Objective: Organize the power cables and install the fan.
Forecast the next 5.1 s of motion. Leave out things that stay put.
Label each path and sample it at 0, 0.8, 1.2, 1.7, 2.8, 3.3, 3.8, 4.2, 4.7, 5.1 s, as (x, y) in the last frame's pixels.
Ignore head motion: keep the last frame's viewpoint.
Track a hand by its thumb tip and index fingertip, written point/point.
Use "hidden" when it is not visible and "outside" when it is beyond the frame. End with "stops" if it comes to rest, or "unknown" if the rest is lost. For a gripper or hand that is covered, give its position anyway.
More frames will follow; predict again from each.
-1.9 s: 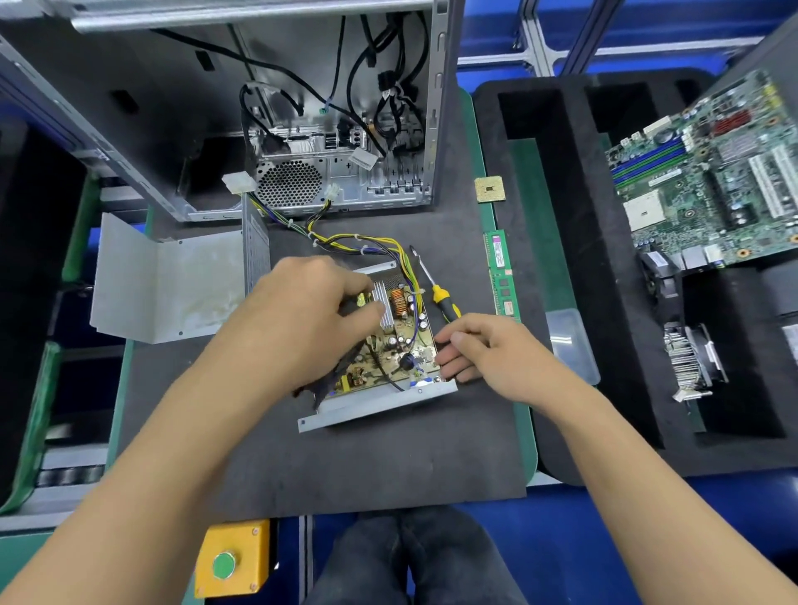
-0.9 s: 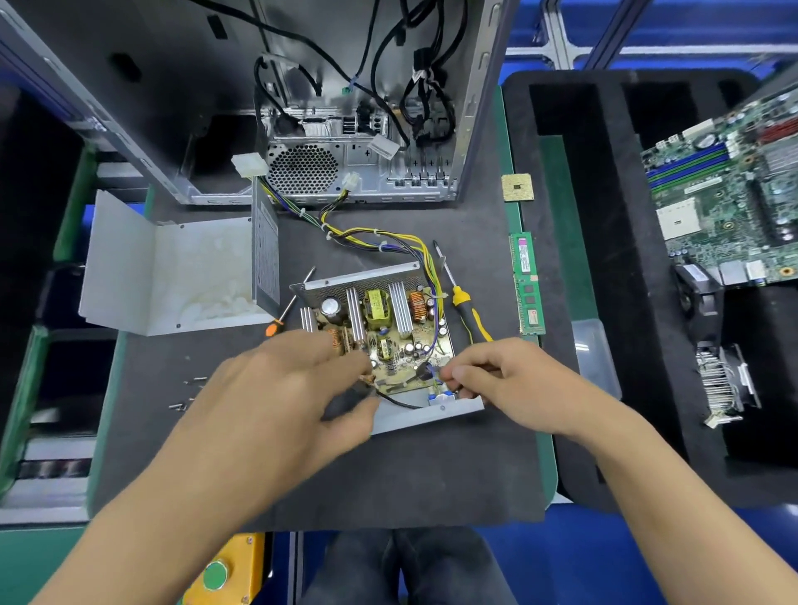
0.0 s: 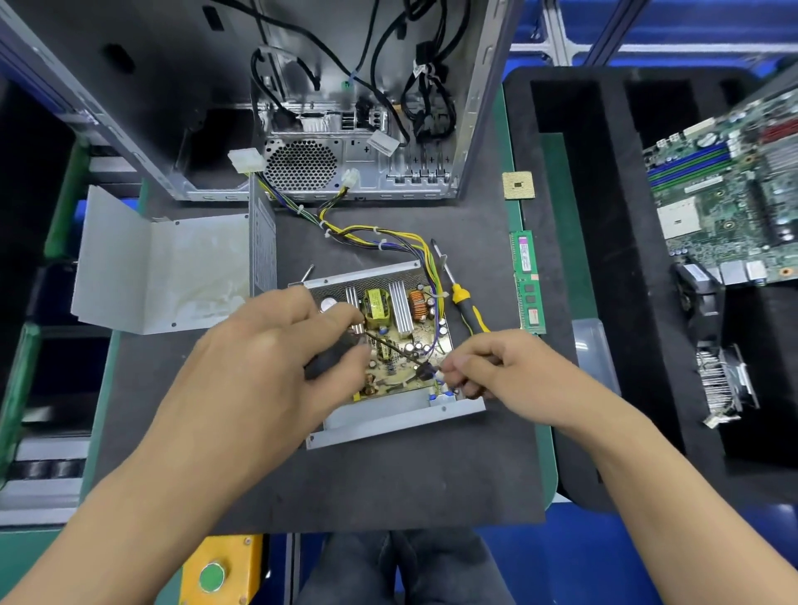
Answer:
black cooling fan: (329, 358) (381, 396) (383, 397) (373, 405) (376, 413) (361, 419) (352, 407) (360, 398) (353, 398) (318, 355)
left hand: (364, 343)/(358, 323) (410, 405)/(414, 374) (413, 402)/(403, 388) (410, 429)/(430, 348) (392, 450)/(377, 363) (357, 453)/(325, 406) (335, 438)/(313, 417) (340, 433)/(312, 380) (334, 418)/(318, 378) (263, 312)/(277, 352)
right hand: (455, 359)/(443, 373) (458, 362)/(449, 368) (434, 367)/(434, 368) (421, 350)/(428, 369) (396, 374)/(405, 383) (384, 393)/(376, 397) (380, 388)/(377, 397) (395, 377)/(394, 383) (391, 374)/(391, 388) (432, 286)/(413, 283)

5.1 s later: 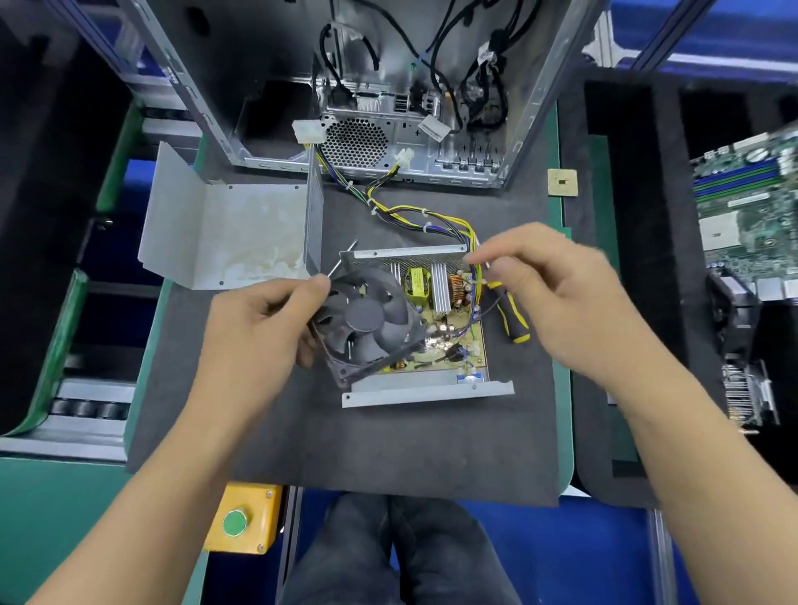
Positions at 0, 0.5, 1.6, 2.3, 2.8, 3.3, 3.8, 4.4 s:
black cooling fan: (367, 321) (414, 350) (415, 381) stops
left hand: (320, 275)/(330, 313) (396, 319)/(398, 304) (427, 401)/(397, 378) (429, 403)/(405, 376) stops
right hand: (486, 265)/(467, 260) (439, 366)/(429, 324) (493, 325)/(481, 322) (472, 329)/(464, 314) (471, 326)/(463, 316) (471, 322)/(468, 318) (473, 333)/(466, 329) (458, 317)/(453, 292)

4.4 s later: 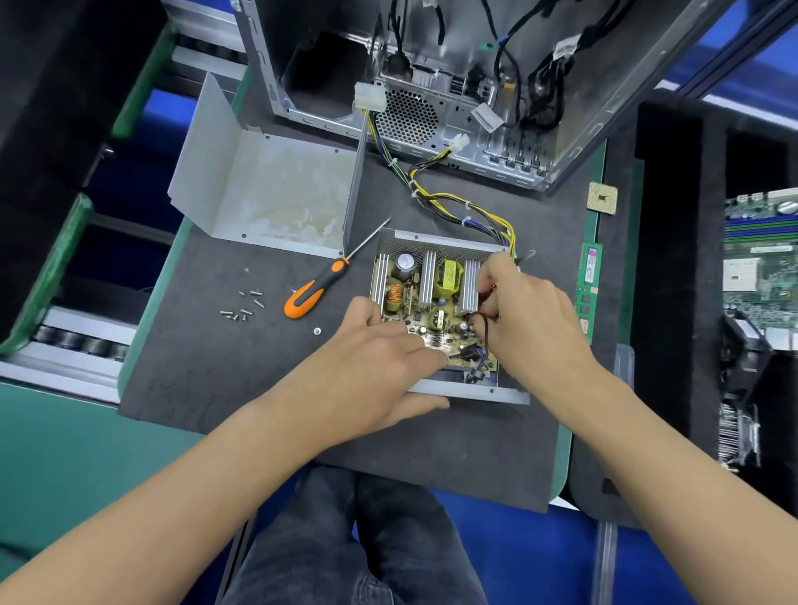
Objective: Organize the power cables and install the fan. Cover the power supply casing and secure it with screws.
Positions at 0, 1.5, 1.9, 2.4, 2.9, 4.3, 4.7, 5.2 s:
power supply unit with circuit board and wires: (439, 316) (439, 316) (439, 316) (439, 316) (439, 316) (441, 317) (460, 337) (468, 310)
black cooling fan: (431, 374) hidden hidden (422, 368) (422, 368) (416, 359) (435, 348) (441, 300)
left hand: (451, 392)/(426, 363) (267, 306)/(263, 289) (214, 252)/(220, 259) (220, 306)/(223, 299) (220, 305)/(222, 309) (423, 410)/(425, 338) (452, 315)/(458, 301) (461, 257)/(468, 254)
right hand: (483, 314)/(485, 288) (328, 311)/(311, 295) (326, 298)/(311, 286) (254, 305)/(260, 297) (258, 287)/(255, 278) (471, 396)/(487, 365) (521, 351)/(524, 343) (559, 256)/(552, 234)

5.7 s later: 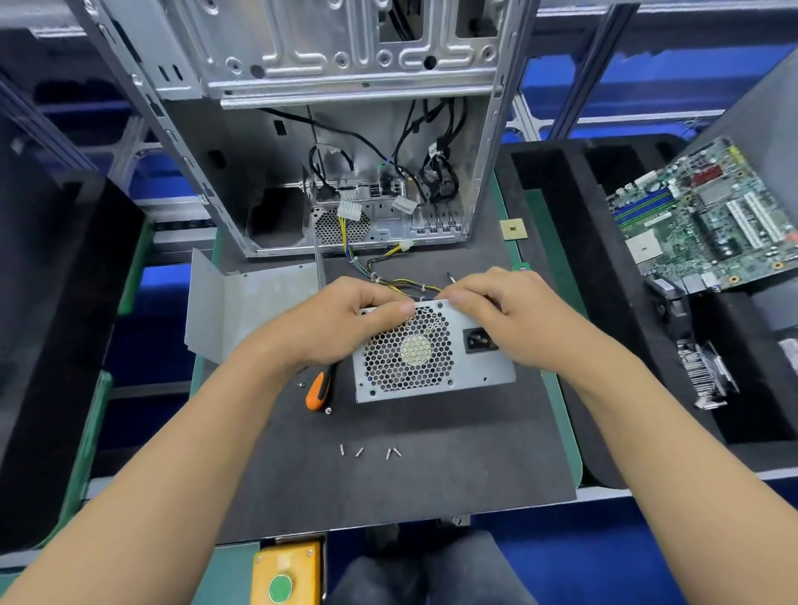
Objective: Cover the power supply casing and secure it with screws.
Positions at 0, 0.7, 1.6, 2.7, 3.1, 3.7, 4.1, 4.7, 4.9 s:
power supply unit with circuit board and wires: (433, 348) (434, 340) (444, 358) (444, 348) (442, 342) (437, 324) (434, 322) (437, 326) (433, 329)
black cooling fan: (414, 349) (414, 341) (422, 364) (418, 349) (416, 343) (412, 322) (408, 318) (411, 324) (409, 326)
small silver screw: (398, 452) (398, 452) (398, 452) (398, 452) (398, 452) (398, 452) (394, 441) (433, 291) (373, 295)
left hand: (414, 306)/(425, 314) (432, 281)/(438, 323) (377, 353)/(375, 328) (378, 338)/(383, 326) (375, 331)/(380, 320) (375, 315)/(382, 314) stops
right hand: (452, 293)/(435, 305) (449, 285)/(432, 294) (413, 311)/(436, 327) (412, 304)/(419, 333) (411, 298)/(416, 326) (383, 477)/(390, 437) (393, 441)/(391, 435) (429, 289)/(431, 287) (372, 291)/(373, 288)

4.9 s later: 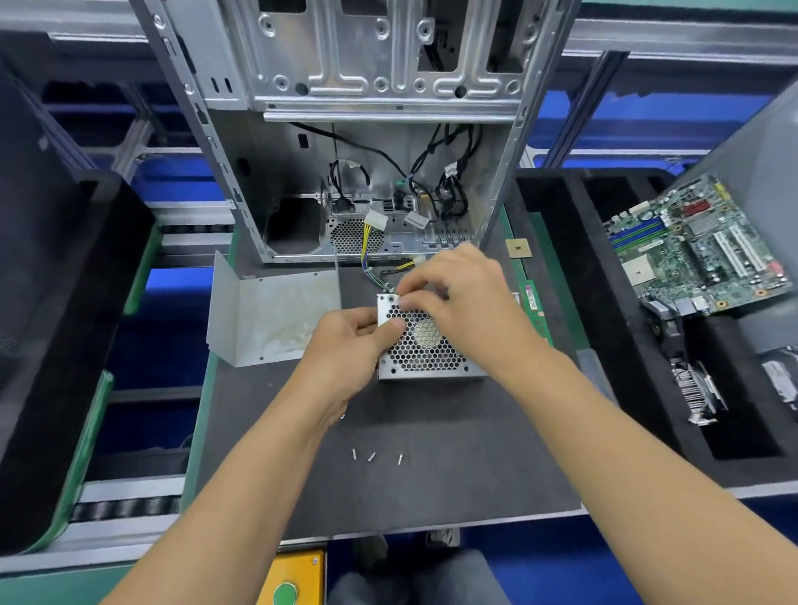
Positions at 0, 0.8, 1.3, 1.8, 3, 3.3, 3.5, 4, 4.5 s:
black cooling fan: (425, 334) (429, 332) (428, 326) (426, 322) stops
yellow and black screwdriver: hidden hidden hidden hidden (444, 232) (426, 229) (404, 221) (402, 226) (400, 232)
small silver screw: (399, 302) (389, 302) (391, 290) stops
left hand: (399, 322)/(407, 318) (400, 322)/(405, 321) (401, 317)/(407, 316) (398, 313)/(403, 314) (400, 314)/(409, 312) (400, 313)/(409, 311) (399, 311)/(407, 312) stops
right hand: (398, 298)/(399, 295) (385, 299)/(385, 297) (418, 254)/(413, 240) (510, 351)/(502, 336) (466, 174)/(479, 200) (408, 186)/(441, 205) (354, 219)/(389, 165) (372, 250)/(385, 218) (382, 202)/(402, 187)

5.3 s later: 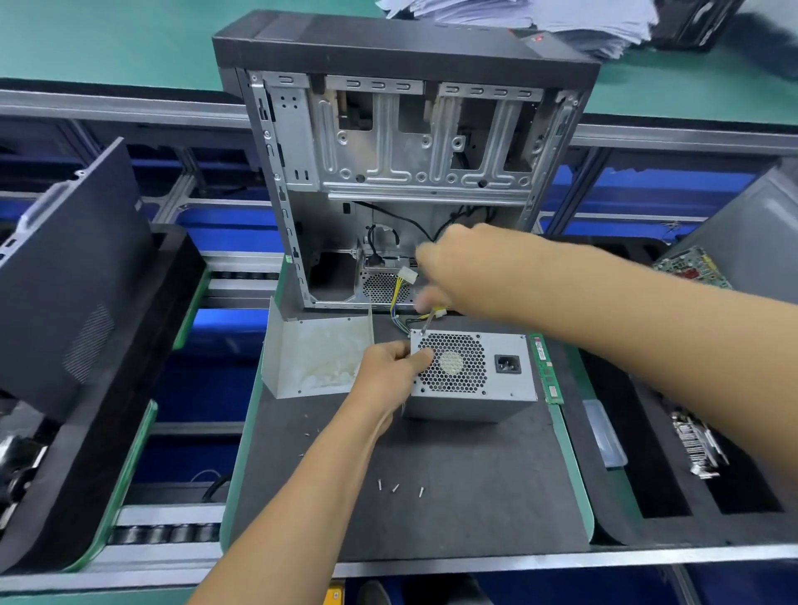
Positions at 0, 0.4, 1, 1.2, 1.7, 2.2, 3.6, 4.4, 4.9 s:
yellow and black screwdriver: (436, 302) (437, 299) (435, 301) (438, 291) (434, 304) (435, 292) (498, 313) (430, 296) (436, 294)
left hand: (430, 352)/(437, 352) (429, 352)/(435, 354) (430, 353)/(436, 353) (430, 351)/(437, 352) (431, 350)/(437, 351) (431, 352)/(437, 350) (431, 353)/(435, 330) (430, 351)/(432, 329) (430, 351)/(428, 341)
right hand: (423, 295)/(435, 271) (426, 294)/(436, 265) (425, 276)/(443, 262) (444, 288)/(441, 268) (434, 279)/(442, 269) (409, 265)/(439, 259) (524, 282)/(507, 311) (413, 271)/(423, 255) (436, 282)/(443, 273)

